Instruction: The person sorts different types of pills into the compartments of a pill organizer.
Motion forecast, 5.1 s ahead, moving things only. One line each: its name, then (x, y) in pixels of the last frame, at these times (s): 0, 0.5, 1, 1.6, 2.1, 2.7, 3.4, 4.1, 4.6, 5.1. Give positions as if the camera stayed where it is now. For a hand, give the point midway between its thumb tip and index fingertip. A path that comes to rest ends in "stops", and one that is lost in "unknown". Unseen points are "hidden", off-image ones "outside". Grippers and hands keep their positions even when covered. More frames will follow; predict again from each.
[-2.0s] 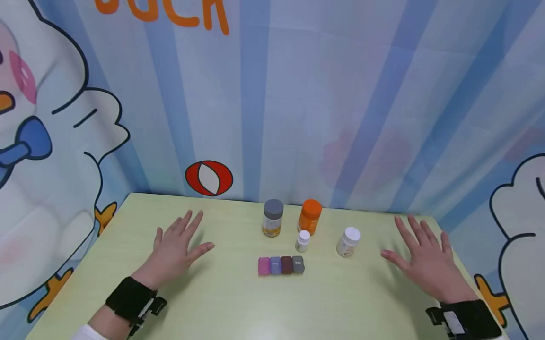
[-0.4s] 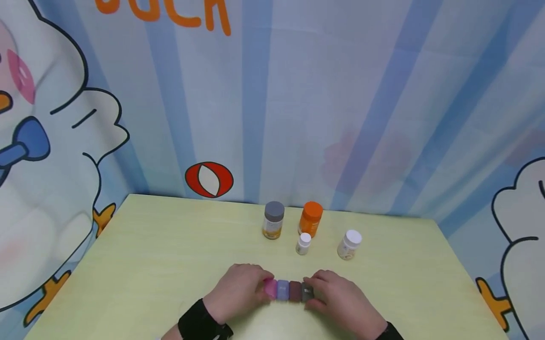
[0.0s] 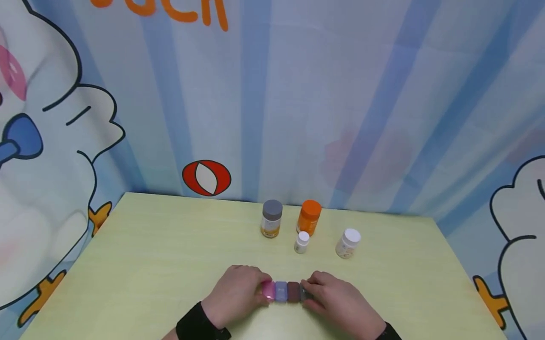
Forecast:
multicolored four-compartment pill organizer: (286, 292) (286, 292) (286, 292) (288, 290) (289, 290) (289, 289) (289, 288) (287, 283) stops
white pill bottle with orange label: (346, 247) (346, 247) (346, 247) (346, 247) (346, 247) (346, 247) (334, 263) (294, 321) (294, 321) (298, 321)
larger white bottle cap: (352, 236) (352, 236) (352, 236) (352, 236) (352, 236) (352, 236) (341, 255) (298, 312) stops
left hand: (272, 284) (271, 284) (271, 283) (272, 282) (272, 282) (273, 282) (273, 281) (272, 275) (271, 269) (299, 310)
right hand: (300, 286) (300, 287) (301, 286) (302, 267) (301, 266) (336, 227) (328, 248) (289, 303) (289, 305) (292, 305)

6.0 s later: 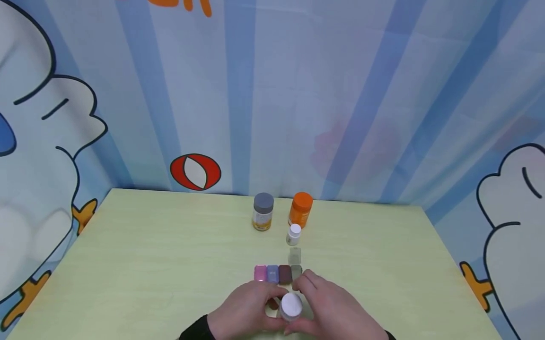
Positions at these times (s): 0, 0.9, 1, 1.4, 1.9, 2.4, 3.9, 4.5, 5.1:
white pill bottle with orange label: (290, 313) (290, 314) (289, 314) (289, 314) (289, 314) (289, 312) (290, 311) (313, 283) (313, 269)
larger white bottle cap: (291, 304) (291, 304) (291, 304) (291, 304) (291, 305) (293, 301) (329, 283) stops
left hand: (290, 306) (290, 304) (289, 304) (290, 303) (289, 304) (289, 304) (287, 299) (265, 264) (265, 266)
right hand: (287, 300) (286, 301) (285, 300) (284, 300) (282, 298) (285, 293) (295, 301) (305, 279) (311, 261)

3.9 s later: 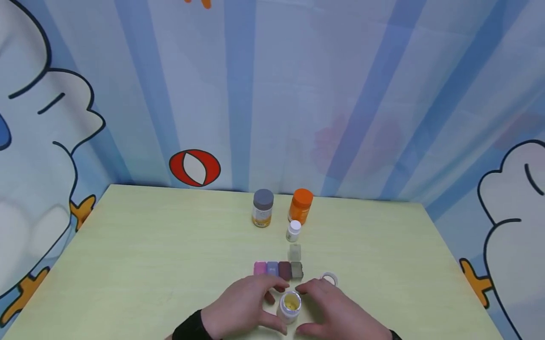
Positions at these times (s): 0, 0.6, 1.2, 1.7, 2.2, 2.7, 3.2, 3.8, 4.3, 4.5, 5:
white pill bottle with orange label: (290, 308) (313, 280) (313, 266) (308, 265) (307, 265) (305, 265) (309, 267) (308, 283) (290, 306) stops
left hand: (287, 296) (265, 260) (264, 262) (264, 263) (264, 262) (264, 262) (264, 263) (265, 262) (265, 262) (264, 263) (285, 280)
right hand: (295, 298) (305, 275) (311, 258) (306, 257) (305, 256) (304, 255) (309, 258) (303, 278) (288, 300) (300, 283) (322, 274)

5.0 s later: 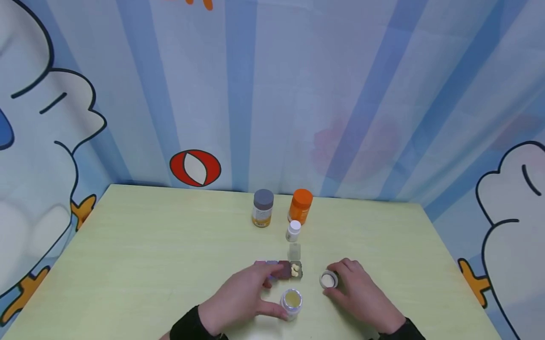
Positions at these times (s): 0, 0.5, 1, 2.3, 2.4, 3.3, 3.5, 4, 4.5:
white pill bottle with orange label: (291, 304) (292, 302) (290, 306) (292, 307) (292, 307) (291, 307) (291, 308) (338, 236) (345, 230)
larger white bottle cap: (329, 280) (309, 293) (293, 298) (294, 297) (293, 297) (294, 298) (294, 298) (345, 226) (351, 220)
left hand: (285, 280) (291, 296) (292, 295) (292, 296) (291, 296) (292, 295) (292, 295) (284, 281) (281, 279)
right hand: (321, 274) (300, 285) (286, 292) (289, 290) (289, 289) (287, 291) (288, 292) (337, 224) (346, 216)

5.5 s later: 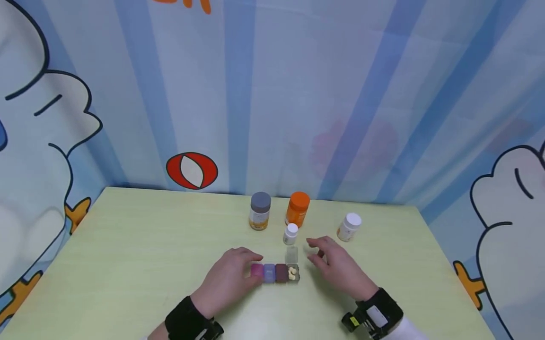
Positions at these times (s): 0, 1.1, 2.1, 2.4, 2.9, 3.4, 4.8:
small white pill bottle: (290, 237) (290, 237) (290, 237) (290, 237) (290, 237) (289, 237) (286, 296)
small white bottle cap: (292, 229) (292, 229) (292, 229) (292, 229) (292, 229) (292, 228) (290, 288)
left hand: (264, 261) (262, 266) (262, 265) (262, 265) (262, 265) (262, 265) (268, 271)
right hand: (305, 242) (290, 263) (278, 267) (279, 255) (280, 249) (290, 236) (283, 282)

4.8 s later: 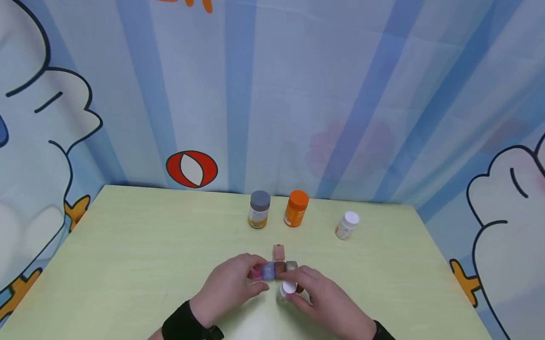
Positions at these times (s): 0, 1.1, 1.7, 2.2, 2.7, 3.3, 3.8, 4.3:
small white pill bottle: (285, 293) (282, 313) stops
small white bottle cap: (290, 285) (284, 307) (283, 306) (283, 305) (284, 304) (284, 305) (328, 267) hidden
left hand: (267, 269) (285, 302) stops
right hand: (282, 280) (276, 302) (279, 302) (279, 300) (279, 299) (279, 300) (321, 259) (311, 272)

